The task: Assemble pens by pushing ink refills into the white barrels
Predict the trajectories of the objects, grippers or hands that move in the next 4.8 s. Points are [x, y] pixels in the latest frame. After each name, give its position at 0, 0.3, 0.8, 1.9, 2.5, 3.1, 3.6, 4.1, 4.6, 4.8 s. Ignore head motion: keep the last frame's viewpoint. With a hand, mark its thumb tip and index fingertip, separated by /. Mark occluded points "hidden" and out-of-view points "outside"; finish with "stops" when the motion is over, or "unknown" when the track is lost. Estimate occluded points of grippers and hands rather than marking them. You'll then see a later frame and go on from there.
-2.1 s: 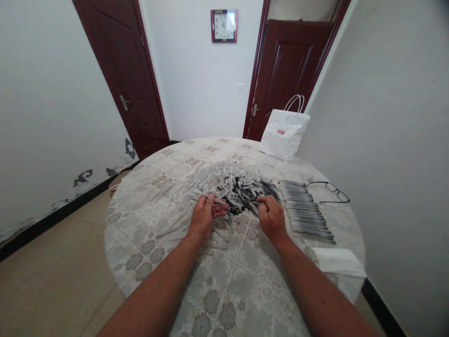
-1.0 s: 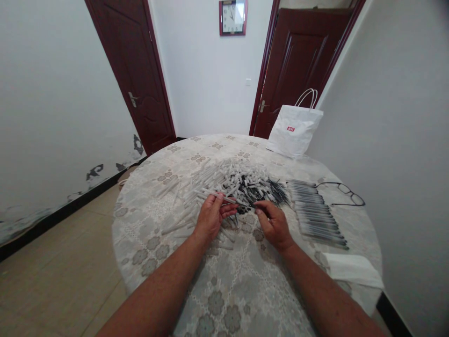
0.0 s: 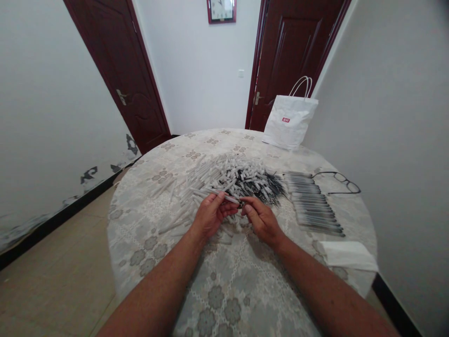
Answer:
white pen barrel: [226, 197] [215, 192] [218, 192] [221, 195] [223, 195] [224, 197] [226, 197] stops
left hand: [224, 193]/[226, 196] [214, 188]/[215, 192] [217, 190]/[218, 193] [221, 192]/[222, 195] [222, 193]/[224, 197] [224, 194]/[226, 198] [226, 195]/[227, 196] stops

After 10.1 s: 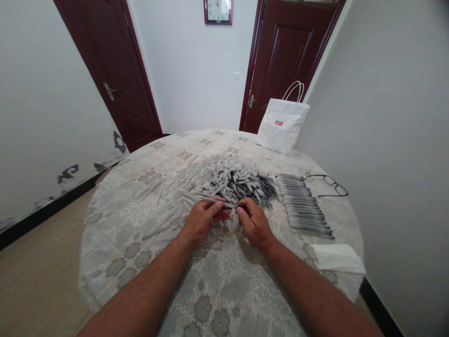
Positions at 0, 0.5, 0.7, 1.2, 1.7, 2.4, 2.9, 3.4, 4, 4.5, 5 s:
white pen barrel: [220, 203] [225, 200] [226, 201] [228, 199] [229, 198] [228, 199] [228, 200] [247, 203] [287, 173] [285, 174] [281, 173]
left hand: [223, 202]/[224, 201] [219, 200]/[220, 198] [219, 201]/[220, 198] [217, 198]/[218, 196] [217, 197]/[217, 196] [216, 198]/[216, 196] [217, 199]/[217, 197] [226, 206]/[228, 205] [224, 209]/[227, 208] [223, 209]/[226, 208] [215, 202]/[217, 200]
right hand: [239, 209]/[237, 211] [247, 203]/[244, 216] [248, 200]/[244, 213] [251, 195]/[248, 210] [250, 195]/[244, 208] [250, 195]/[243, 208] [239, 205]/[236, 201] [261, 205]/[259, 206] [295, 175]/[295, 176] [293, 176]/[292, 177] [288, 175]/[287, 177]

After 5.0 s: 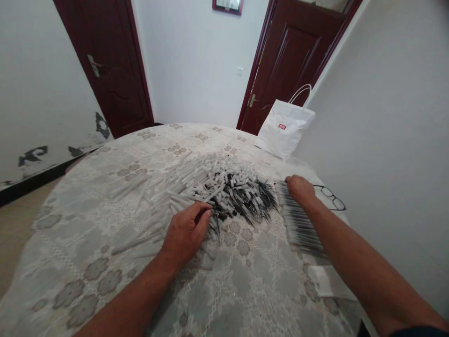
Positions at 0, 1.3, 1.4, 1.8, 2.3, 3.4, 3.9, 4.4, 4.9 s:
white pen barrel: hidden hidden hidden hidden hidden hidden [210, 217] [198, 205] [197, 201]
left hand: [210, 213]/[213, 210] [207, 211]/[209, 207] [204, 209]/[206, 204] [202, 209]/[204, 204] [201, 211]/[205, 205] [202, 210]/[205, 202] [220, 221]/[222, 221] [199, 198]/[199, 203] [204, 202]/[199, 199]
right hand: [290, 184]/[287, 185] [245, 217]/[249, 216] [246, 216]/[249, 214] [245, 213]/[247, 213] [244, 217]/[245, 215] [220, 197]/[217, 195] [221, 223]/[219, 215] [220, 234]/[223, 225] [236, 235]/[227, 224]

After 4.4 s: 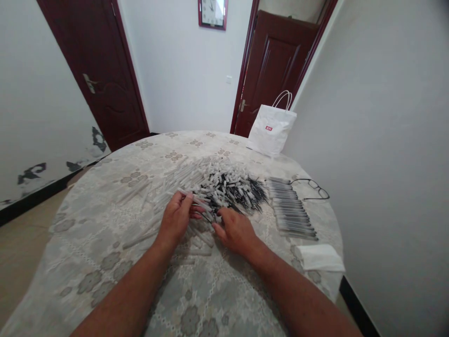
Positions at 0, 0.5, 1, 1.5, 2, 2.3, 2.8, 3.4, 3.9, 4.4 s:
white pen barrel: [194, 201] [193, 198] [201, 202] [208, 211] [191, 197] [192, 197] [188, 195] [203, 204] [197, 199] [202, 202]
black ink refill: hidden [214, 208] [199, 201] [218, 203] [233, 192] [230, 195] [225, 196] [220, 210] hidden hidden
left hand: [194, 195]/[195, 199] [199, 198]/[194, 196] [204, 200]/[202, 202] [209, 208]/[209, 208] [194, 195]/[191, 197] [194, 196]/[191, 197] [193, 194]/[188, 196] [203, 202]/[202, 203] [198, 198]/[199, 198] [205, 202]/[205, 200]
right hand: [215, 225]/[218, 218] [229, 225]/[221, 217] [219, 224]/[216, 216] [226, 206]/[222, 205] [247, 193]/[248, 195] [248, 192]/[248, 194] [241, 198]/[240, 196] [222, 218]/[222, 214] [225, 217]/[223, 217] [223, 211]/[224, 207]

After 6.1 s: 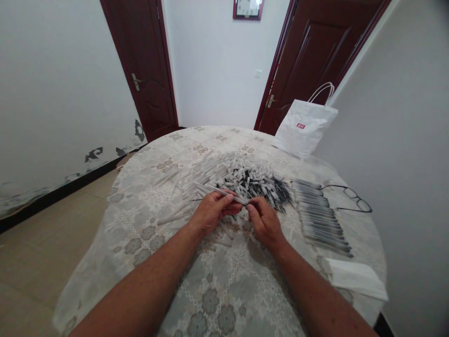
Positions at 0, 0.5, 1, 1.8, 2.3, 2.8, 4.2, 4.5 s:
white pen barrel: [232, 196] [232, 196] [232, 198] [232, 197] [249, 196] [249, 193] stops
left hand: [234, 196]/[235, 195] [235, 197]/[236, 196] [235, 197]/[236, 196] [236, 197]/[236, 197] [244, 227]/[245, 223] [240, 225]/[243, 223] [219, 186]/[216, 183] [221, 187]/[220, 184]
right hand: [250, 207]/[248, 208] [250, 207]/[248, 212] [252, 206]/[249, 214] [249, 208]/[249, 215] [268, 199]/[264, 197] stops

